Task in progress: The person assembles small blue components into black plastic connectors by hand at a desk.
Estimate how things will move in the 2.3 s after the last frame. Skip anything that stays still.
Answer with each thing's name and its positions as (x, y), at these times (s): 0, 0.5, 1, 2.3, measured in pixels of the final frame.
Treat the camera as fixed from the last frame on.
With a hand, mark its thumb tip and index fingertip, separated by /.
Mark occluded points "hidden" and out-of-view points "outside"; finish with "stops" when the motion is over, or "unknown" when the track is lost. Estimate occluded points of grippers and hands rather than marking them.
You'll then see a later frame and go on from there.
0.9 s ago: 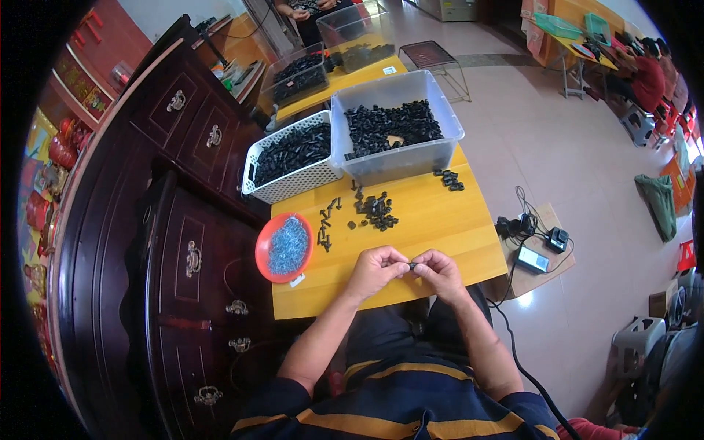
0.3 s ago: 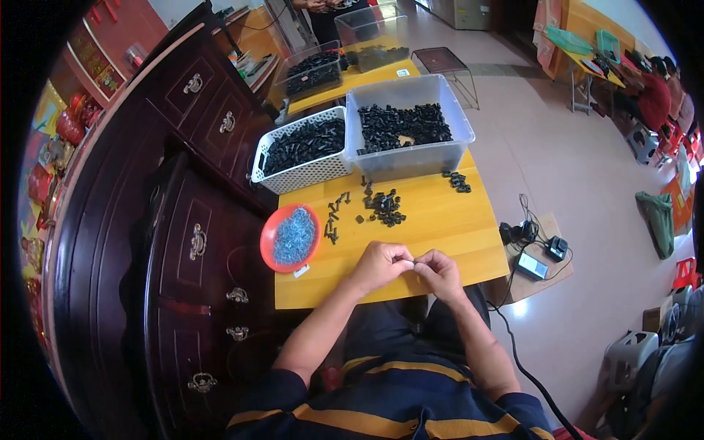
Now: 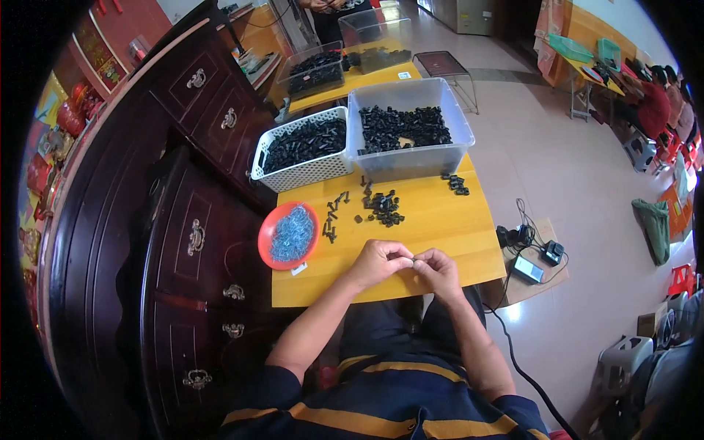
left hand: (410, 262)/(411, 258) (418, 266)/(417, 242) (413, 259)/(411, 245) (367, 266)/(371, 262)
right hand: (414, 264)/(417, 263) (422, 256)/(418, 255) (436, 250)/(421, 252) outside

